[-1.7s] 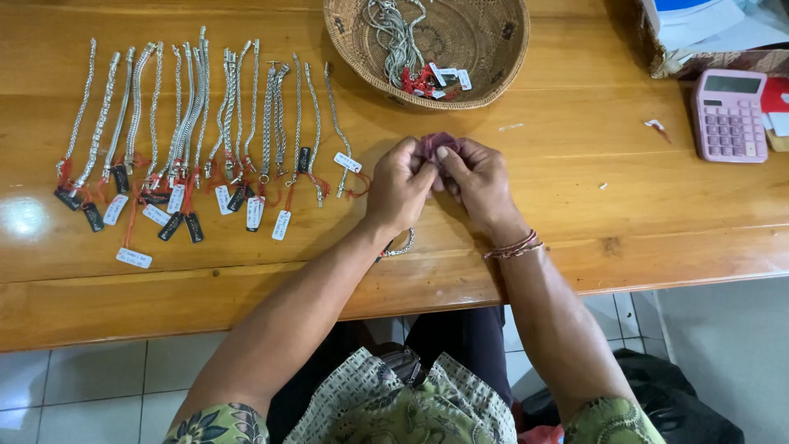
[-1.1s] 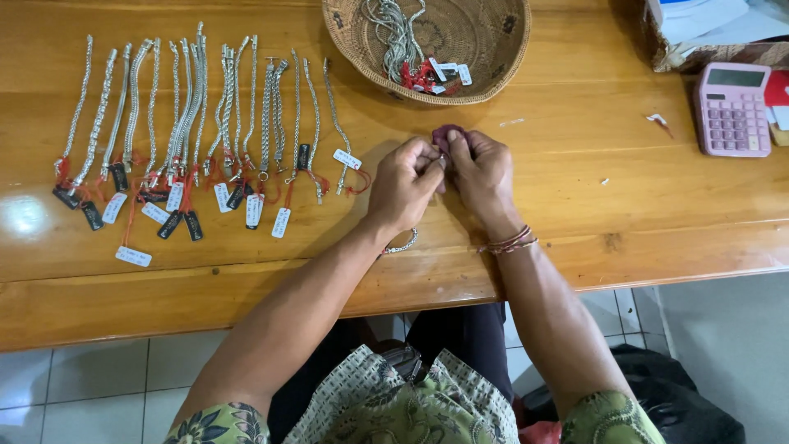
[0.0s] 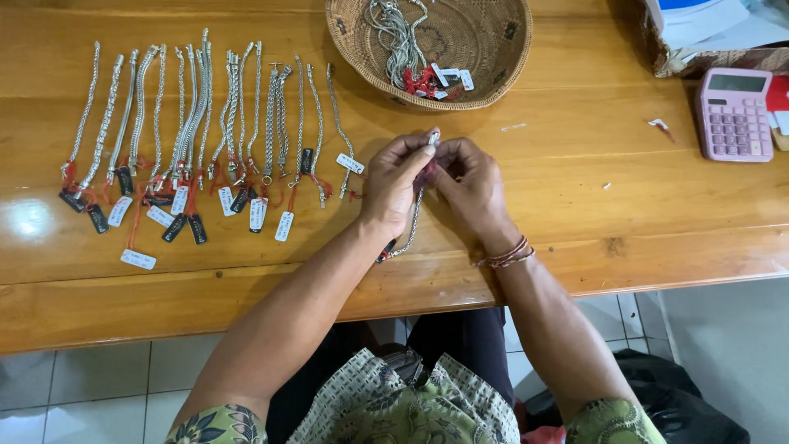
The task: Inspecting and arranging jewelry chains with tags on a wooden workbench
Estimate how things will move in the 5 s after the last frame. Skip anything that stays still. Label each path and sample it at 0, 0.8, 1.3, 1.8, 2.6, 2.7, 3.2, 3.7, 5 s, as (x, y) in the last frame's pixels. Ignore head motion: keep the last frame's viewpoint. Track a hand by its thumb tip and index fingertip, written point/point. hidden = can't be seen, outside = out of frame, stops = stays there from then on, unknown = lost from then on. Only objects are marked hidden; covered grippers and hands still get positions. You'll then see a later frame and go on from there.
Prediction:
silver chain bracelet with red string and tag: (418, 201) (441, 211) (423, 207) (429, 204) (428, 196) (429, 200) (426, 196) (418, 160) (384, 151)
small purple polishing cloth: (429, 170) (435, 179) (428, 175) (436, 174) (436, 177) (435, 174) (427, 179) (429, 175) (428, 211)
left hand: (433, 144)/(431, 141) (435, 145)/(434, 150) (430, 138)/(428, 139) (438, 147)/(439, 150) (422, 134)/(421, 135) (420, 134)/(419, 134) (407, 125)/(407, 124) (387, 113)/(388, 116) (332, 92)/(335, 91)
right hand: (425, 164)/(435, 155) (428, 154)/(428, 187) (421, 177)/(423, 176) (428, 154)/(426, 183) (419, 169)/(417, 173) (430, 165)/(425, 181) (420, 173)/(419, 180) (428, 169)/(423, 186) (415, 192)/(418, 211)

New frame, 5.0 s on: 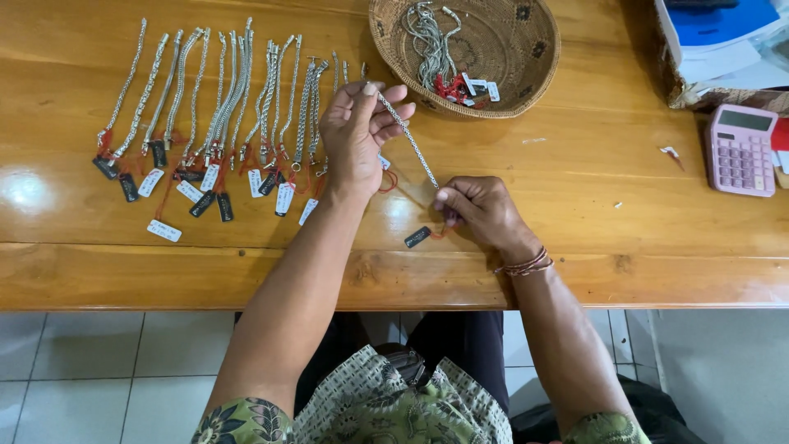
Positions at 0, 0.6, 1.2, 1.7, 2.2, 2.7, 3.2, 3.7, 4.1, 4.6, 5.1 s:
silver chain bracelet with red string and tag: (414, 148) (438, 155) (434, 153) (438, 164) (424, 146) (415, 145) (420, 147) (415, 137) (395, 140) (381, 133) (370, 126)
small purple polishing cloth: (449, 211) (473, 175) (434, 163) (442, 157) (427, 176) (421, 174) (425, 166) (421, 163) (415, 187) stops
left hand: (374, 86)/(375, 86) (427, 111)/(439, 107) (430, 119)/(441, 113) (435, 121)/(443, 119) (416, 103)/(430, 107) (400, 100)/(411, 103) (415, 108)/(422, 111) (409, 101)/(417, 100) (368, 84)/(379, 85) (338, 73)/(353, 73) (321, 68)/(336, 66)
right hand: (438, 191)/(438, 210) (475, 160)/(466, 161) (427, 158)/(423, 153) (443, 138)/(434, 160) (425, 151)/(414, 163) (437, 157)/(422, 172) (424, 148)/(424, 171) (421, 156)/(417, 166) (411, 182)/(396, 171) (412, 182)/(403, 193) (414, 185)/(398, 183)

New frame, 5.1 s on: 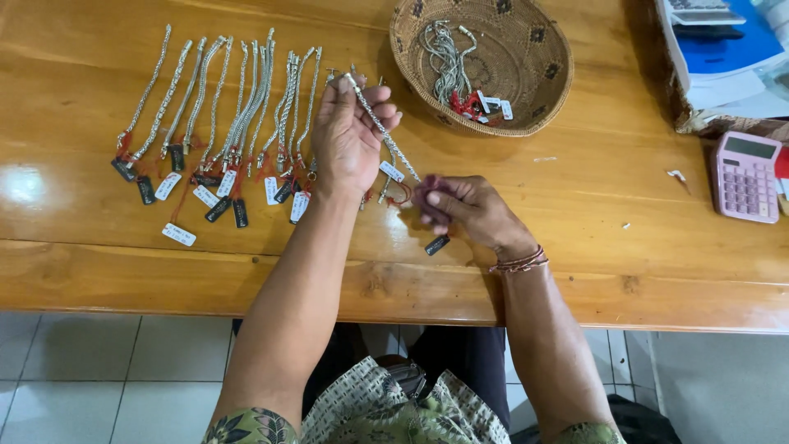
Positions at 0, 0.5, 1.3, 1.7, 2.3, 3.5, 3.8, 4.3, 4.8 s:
silver chain bracelet with red string and tag: (390, 141) (391, 148) (415, 163) (426, 164) (435, 167) (449, 204) (452, 203) (453, 201) (446, 192)
small purple polishing cloth: (430, 197) (425, 204) (431, 190) (436, 185) (441, 184) (464, 170) (470, 172) (474, 165) (452, 175)
left hand: (345, 83)/(360, 81) (349, 82)/(375, 83) (397, 106)/(409, 106) (414, 115)/(426, 119) (436, 129)/(446, 130) (462, 149)/(478, 142) (465, 152)/(485, 149) (471, 171)/(487, 155) (439, 136)/(448, 121)
right hand: (430, 200)/(414, 198) (419, 195)/(419, 212) (430, 187)/(422, 200) (437, 174)/(430, 196) (437, 172)/(436, 190) (464, 151)/(451, 180) (474, 149)/(458, 185) (499, 145)/(467, 182) (450, 166)/(441, 172)

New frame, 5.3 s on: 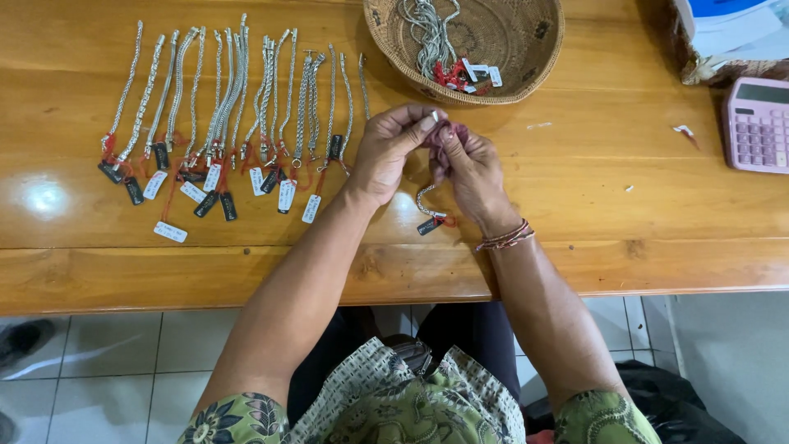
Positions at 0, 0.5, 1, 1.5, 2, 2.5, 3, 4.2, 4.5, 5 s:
silver chain bracelet with red string and tag: (435, 173) (445, 180) (444, 179) (437, 178) (425, 159) (413, 151) (406, 127) (372, 120) stops
small purple polishing cloth: (449, 142) (458, 139) (465, 128) (452, 138) (434, 156) (432, 156) (426, 170) (410, 177) (410, 178) (418, 177)
left hand: (436, 118)/(442, 110) (444, 132)/(450, 130) (448, 137)/(451, 143) (432, 120)/(434, 120) (425, 109)/(432, 104) (399, 100)/(408, 98) (387, 52)/(395, 54) (355, 55)/(353, 38) (347, 43)/(352, 34) (336, 41)/(349, 30)
right hand: (445, 129)/(438, 153) (455, 117)/(444, 147) (461, 117)/(446, 141) (442, 131)/(434, 139) (430, 144)/(420, 155) (426, 151)/(415, 168) (419, 156)/(411, 169) (404, 182)/(394, 188) (404, 183)/(386, 182) (409, 172)/(396, 179)

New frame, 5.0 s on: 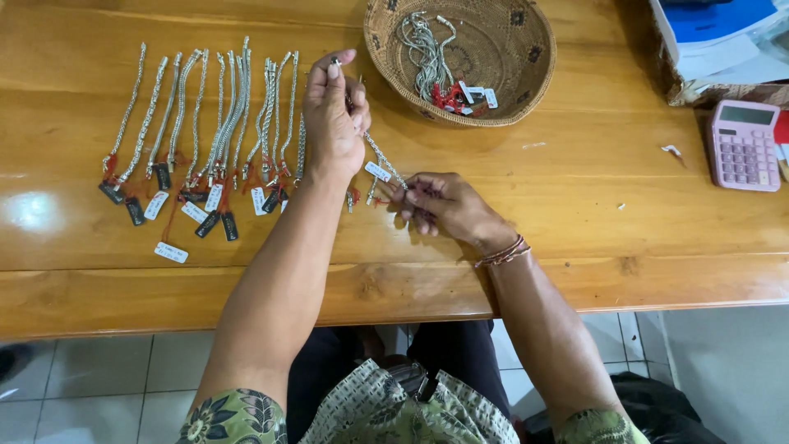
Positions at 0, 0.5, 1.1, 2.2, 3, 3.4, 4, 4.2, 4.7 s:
silver chain bracelet with red string and tag: (371, 141) (376, 139) (393, 144) (431, 169) (432, 164) (428, 159) (406, 142) (411, 135) (439, 155)
small purple polishing cloth: (417, 199) (411, 204) (450, 188) (432, 150) (433, 146) (424, 151) (418, 164) (426, 153) (443, 149)
left hand: (337, 69)/(350, 59) (351, 74)/(361, 60) (384, 90)/(400, 75) (427, 112)/(437, 105) (425, 107)/(433, 100) (410, 104)/(417, 99) (376, 86)/(391, 79) (389, 91)/(403, 86) (431, 115)/(426, 151)
right hand: (408, 194)/(395, 201) (405, 185)/(404, 213) (442, 190)/(431, 184) (424, 129)/(417, 148) (425, 135)/(418, 151) (420, 139)/(417, 158) (412, 158)/(403, 163) (423, 137)/(416, 166) (449, 126)/(437, 141)

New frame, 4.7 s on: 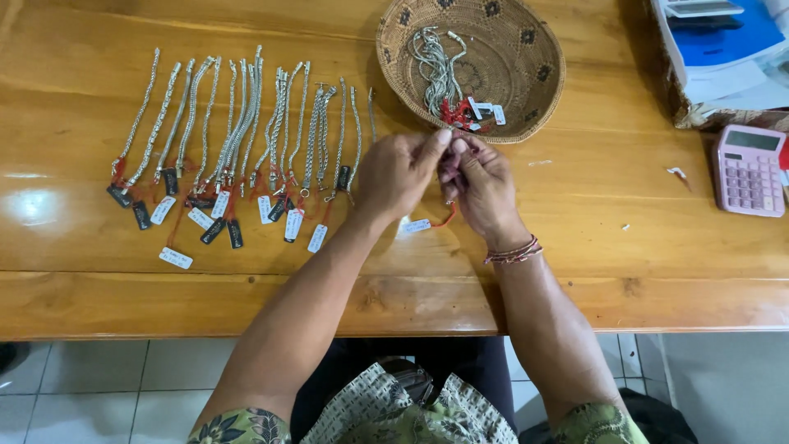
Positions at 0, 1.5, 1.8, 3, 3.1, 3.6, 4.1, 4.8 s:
silver chain bracelet with red string and tag: (448, 170) (416, 144) (407, 146) (417, 210) (421, 216) (445, 234) (452, 225) (457, 240)
small purple polishing cloth: (451, 164) (428, 167) (424, 172) (447, 259) (442, 254) (454, 273) (459, 280) (469, 274)
left hand: (442, 132)/(435, 167) (403, 104)/(424, 112) (388, 101)/(408, 111) (397, 137)/(422, 150) (403, 148)/(430, 161) (436, 174)/(464, 184) (451, 196)/(477, 198) (455, 207)/(486, 219)
right hand: (459, 142)/(445, 156) (418, 164)/(418, 177) (414, 168)/(411, 184) (437, 252)/(430, 259) (440, 244)/(437, 270) (447, 266)/(439, 287) (449, 268)/(437, 265) (458, 262)/(444, 261)

